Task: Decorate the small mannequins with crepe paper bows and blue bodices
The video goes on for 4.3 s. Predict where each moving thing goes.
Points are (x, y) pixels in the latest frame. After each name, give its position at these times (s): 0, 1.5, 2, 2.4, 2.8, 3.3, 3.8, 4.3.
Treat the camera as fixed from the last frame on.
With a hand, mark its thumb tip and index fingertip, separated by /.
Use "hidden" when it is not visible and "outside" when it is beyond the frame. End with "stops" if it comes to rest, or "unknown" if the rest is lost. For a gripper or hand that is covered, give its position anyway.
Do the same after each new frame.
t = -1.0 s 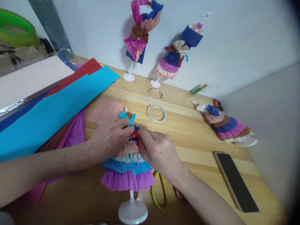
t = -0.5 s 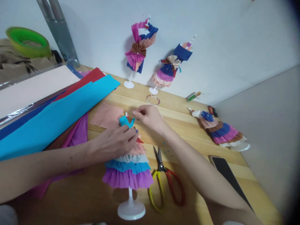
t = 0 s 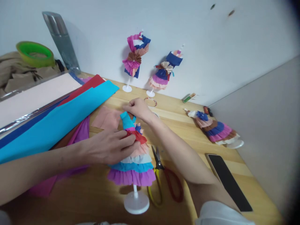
small mannequin in tiered ruffled dress with turquoise bodice: (133, 156) (154, 123) (160, 128) (162, 126) (158, 121) (153, 124) (154, 126) (157, 128)
right hand: (123, 107)/(130, 114) (183, 65)/(161, 72) (206, 79)/(178, 86) (209, 78)/(193, 77) (197, 74)/(193, 65) (186, 73)/(185, 63) (190, 77)/(190, 68) (195, 83)/(196, 74)

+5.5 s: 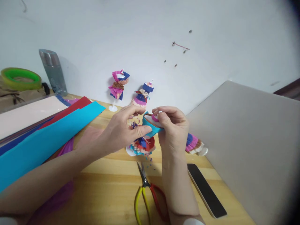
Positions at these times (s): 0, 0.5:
left hand: (148, 126)/(147, 115) (149, 131)/(152, 121)

